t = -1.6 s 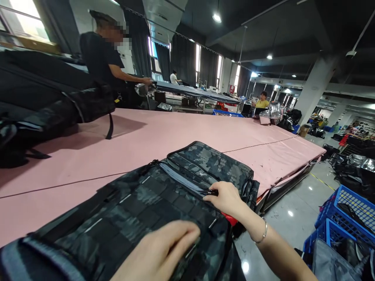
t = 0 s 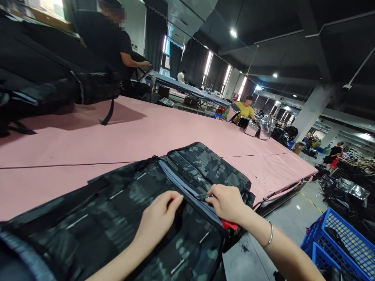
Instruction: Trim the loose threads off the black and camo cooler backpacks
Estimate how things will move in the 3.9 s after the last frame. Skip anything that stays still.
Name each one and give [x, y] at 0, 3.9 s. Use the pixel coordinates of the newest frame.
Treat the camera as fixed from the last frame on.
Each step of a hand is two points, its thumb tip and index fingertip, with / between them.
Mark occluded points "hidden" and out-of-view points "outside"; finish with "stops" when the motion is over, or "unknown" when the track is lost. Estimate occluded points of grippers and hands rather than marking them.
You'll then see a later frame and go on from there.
black and camo cooler backpack: [158, 211] [172, 187]
thread snips with red cloth: [208, 197] [213, 270]
right hand: [206, 200]/[208, 197] [204, 271]/[194, 267]

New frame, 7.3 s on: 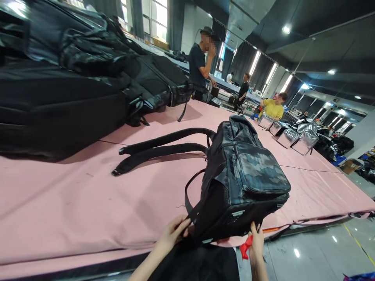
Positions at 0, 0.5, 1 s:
thread snips with red cloth: [255, 229] [259, 231] [254, 261]
right hand: [253, 221]/[253, 222] [253, 224]/[254, 224] [248, 258]/[246, 256]

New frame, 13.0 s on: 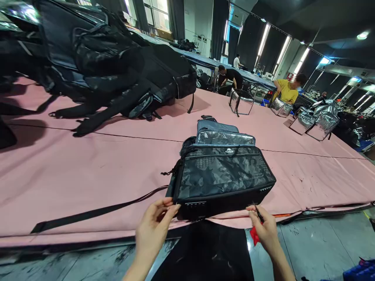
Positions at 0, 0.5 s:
thread snips with red cloth: [259, 215] [203, 228]
left hand: [177, 203]/[169, 201] [174, 208]/[172, 212]
right hand: [250, 212]/[246, 211] [199, 224]/[192, 236]

